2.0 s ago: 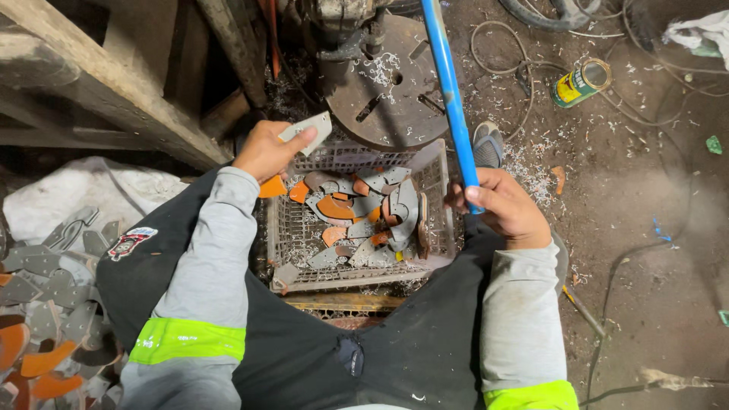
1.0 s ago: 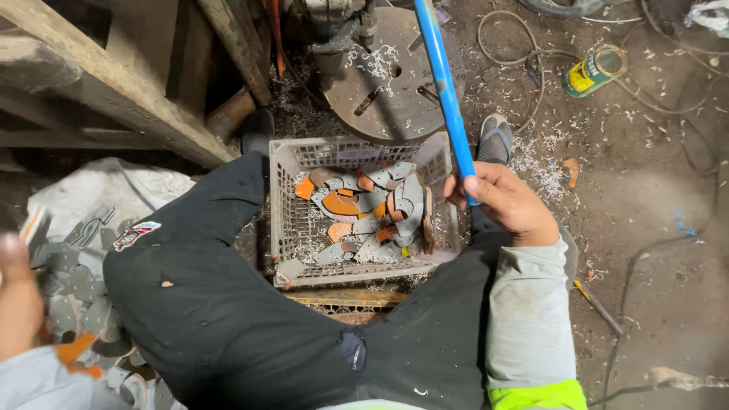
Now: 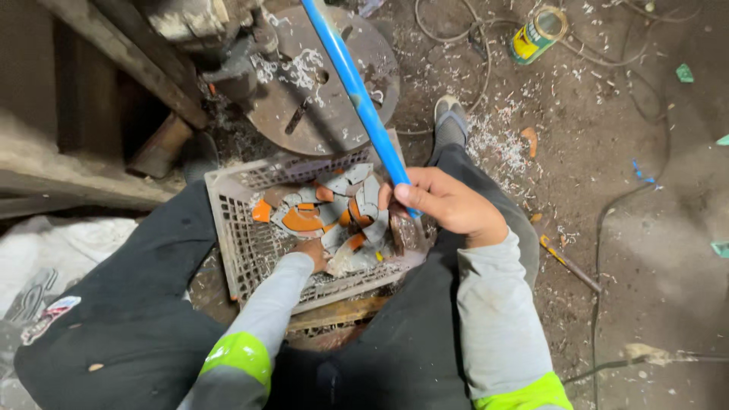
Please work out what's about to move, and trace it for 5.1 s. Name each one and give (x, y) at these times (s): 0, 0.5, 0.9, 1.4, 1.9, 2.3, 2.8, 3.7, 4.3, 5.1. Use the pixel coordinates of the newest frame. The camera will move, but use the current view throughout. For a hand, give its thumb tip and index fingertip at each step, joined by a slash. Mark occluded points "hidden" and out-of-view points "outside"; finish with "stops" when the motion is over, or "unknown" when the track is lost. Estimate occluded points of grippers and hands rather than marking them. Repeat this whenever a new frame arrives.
blue drill press lever handle: (359, 97) (370, 96) (363, 91) (364, 98) (364, 93) (369, 94) (375, 98) (379, 97) (374, 96) (364, 94)
gray and brown pistol-shaped cutout: (322, 260) (313, 228) (299, 220) (258, 172) (247, 123) (250, 122) (250, 120) (247, 126) (240, 124) (233, 118)
left hand: (323, 270)/(313, 251) (318, 240)/(325, 221) (292, 243)/(286, 232) (254, 173)/(267, 186) (261, 144)/(248, 124) (259, 142)/(246, 121) (257, 141)/(247, 123) (256, 143)/(246, 124) (247, 141)/(236, 123) (241, 135)/(235, 127)
right hand: (398, 188)/(385, 204) (404, 192)/(389, 206) (399, 191)/(385, 205) (399, 193)/(383, 205) (400, 193)/(384, 204) (399, 192)/(386, 201) (400, 196)/(395, 215) (431, 201)/(418, 211) (433, 203)/(408, 199) (395, 190)/(389, 193)

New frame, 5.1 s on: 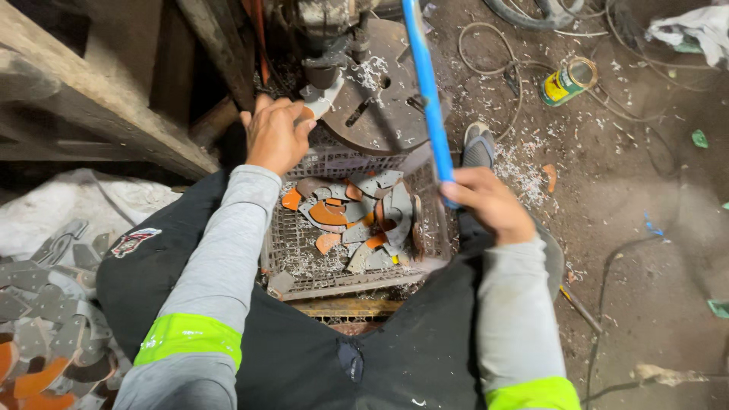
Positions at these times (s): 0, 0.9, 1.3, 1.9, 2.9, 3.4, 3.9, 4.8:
blue drill press lever handle: (431, 99) (412, 84) (441, 99) (437, 101) (432, 96) (444, 99) stops
gray and brown pistol-shaped cutout: (316, 105) (311, 105) (311, 112) (302, 122) (303, 119) (304, 118) (324, 129) (322, 131)
left hand: (311, 123)/(307, 116) (307, 125)/(305, 117) (306, 132)/(302, 122) (299, 142)/(292, 123) (297, 141)/(295, 131) (298, 143)/(295, 131) (319, 152)/(312, 123) (320, 163)/(310, 122)
right hand: (446, 186)/(437, 190) (424, 164)/(424, 168) (467, 196)/(456, 202) (453, 191)/(446, 199) (434, 182)/(431, 187) (476, 195)/(459, 200) (485, 196)/(455, 195) (484, 195)/(454, 190)

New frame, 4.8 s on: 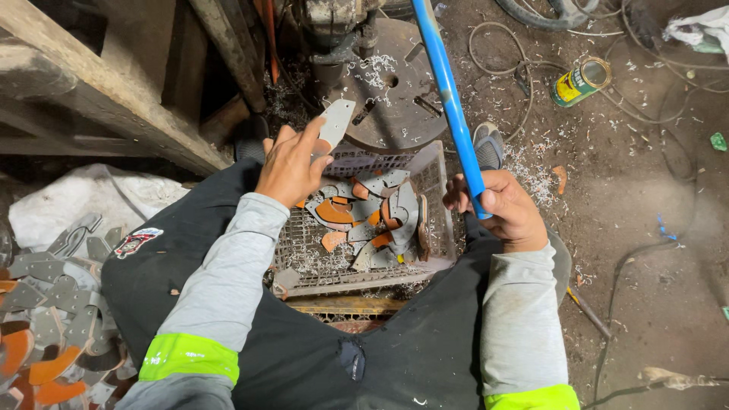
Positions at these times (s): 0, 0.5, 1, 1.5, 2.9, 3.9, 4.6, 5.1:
gray and brown pistol-shaped cutout: (328, 132) (351, 158) (322, 113) (324, 111) (303, 121) (295, 156) (312, 172) (290, 173)
left hand: (326, 164)/(317, 124) (337, 159)/(339, 156) (315, 111)/(325, 112) (315, 108)/(323, 111) (296, 116)/(306, 118) (310, 160)/(302, 157) (306, 149)/(318, 158) (301, 137)/(293, 178)
right hand: (491, 199)/(461, 194) (489, 200)/(460, 200) (491, 202)/(462, 203) (453, 195)/(444, 197) (479, 206)/(463, 215) (466, 202)/(456, 205) (447, 194)/(434, 204) (442, 194)/(430, 201)

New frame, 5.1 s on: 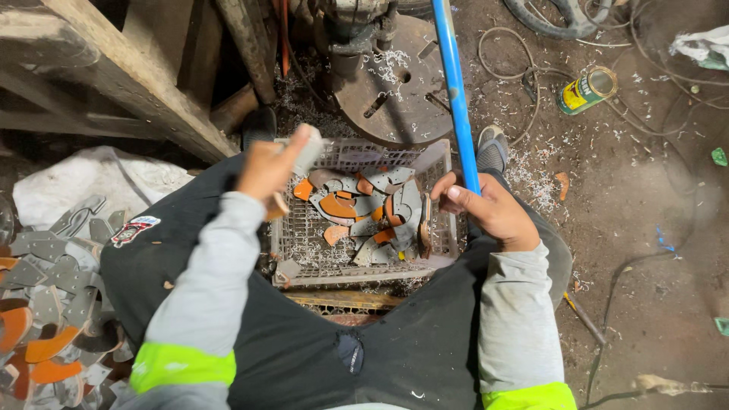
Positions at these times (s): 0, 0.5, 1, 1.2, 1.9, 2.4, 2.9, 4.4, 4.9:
gray and brown pistol-shaped cutout: (295, 163) (14, 291) hidden hidden hidden hidden hidden hidden hidden
gray and orange pistol-shaped cutout: hidden hidden hidden hidden (377, 214) (366, 171) (337, 113) (342, 99) (342, 101)
left hand: (307, 126)/(298, 168) (36, 276)/(30, 294) (341, 214)/(343, 205) (369, 229)/(351, 225) (385, 190)/(395, 183) (371, 187)/(359, 165) (339, 130)/(330, 112) (336, 122)/(330, 104) (335, 123)/(330, 109)
right hand: (448, 190)/(435, 197) (454, 189)/(438, 189) (456, 183)/(446, 186) (457, 177)/(447, 181) (453, 173)/(445, 178) (456, 174)/(447, 179) (457, 167)/(450, 173) (443, 156)/(437, 168) (465, 172)/(458, 186)

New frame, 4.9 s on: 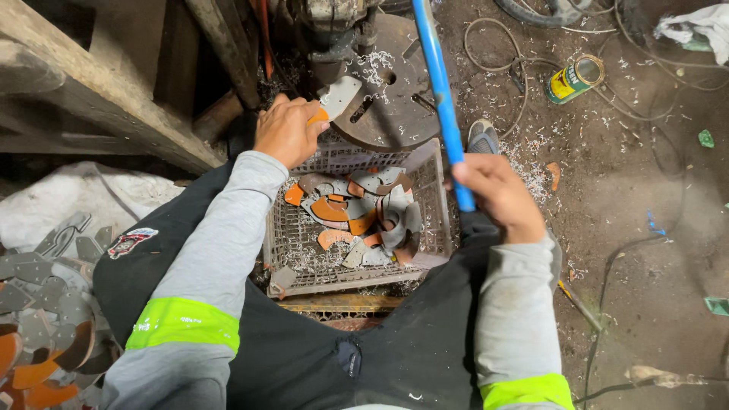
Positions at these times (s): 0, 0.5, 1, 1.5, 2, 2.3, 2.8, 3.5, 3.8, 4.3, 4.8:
blue drill press lever handle: (443, 100) (455, 99) (438, 94) (429, 84) (420, 78) (435, 91) (440, 97) (426, 78) (440, 93) (430, 89) (442, 93)
gray and orange pistol-shaped cutout: (330, 105) (331, 103) (317, 102) (319, 100) (318, 101) (318, 101) (316, 104) (304, 117) (304, 117) (304, 119) (333, 180)
left hand: (325, 127)/(319, 113) (324, 125)/(319, 109) (314, 121)/(306, 106) (316, 119)/(309, 104) (315, 122)/(308, 106) (315, 122)/(307, 108) (313, 125)/(304, 107) (302, 139)/(295, 122) (302, 138)/(294, 122) (303, 140)/(295, 126) (319, 185)/(326, 173)
right hand: (455, 170)/(449, 184) (475, 175)/(466, 190) (453, 171)/(444, 188) (427, 160)/(425, 171) (423, 153)/(421, 161) (446, 171)/(438, 186) (461, 176)/(456, 194) (427, 154)/(424, 164) (459, 173)/(446, 185) (433, 166)/(425, 176) (462, 176)/(451, 190)

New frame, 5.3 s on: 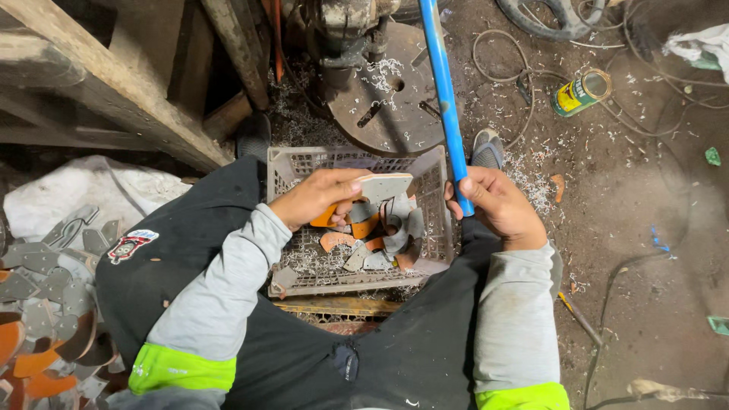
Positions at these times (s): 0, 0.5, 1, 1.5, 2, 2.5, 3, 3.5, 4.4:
blue drill press lever handle: (448, 102) (446, 104) (443, 104) (446, 105) (446, 105) (450, 108) (431, 87) (454, 109) (452, 108)
gray and orange pistol-shaped cutout: (362, 191) (347, 166) (344, 160) (345, 156) (331, 125) (326, 107) (325, 106) (373, 212) (326, 111)
left hand: (357, 184)/(370, 181) (338, 186)/(333, 167) (340, 180)/(333, 158) (343, 177)/(334, 154) (332, 145)/(321, 128) (327, 123)/(316, 108) (325, 123)/(318, 110) (358, 219)/(359, 215) (316, 106)/(325, 107)
right hand: (462, 185)/(448, 196) (461, 184)/(445, 194) (461, 184)/(445, 194) (465, 183)/(446, 193) (466, 185)/(448, 194) (466, 184)/(449, 195) (429, 155)/(427, 153) (479, 191)/(461, 202) (473, 189)/(457, 197)

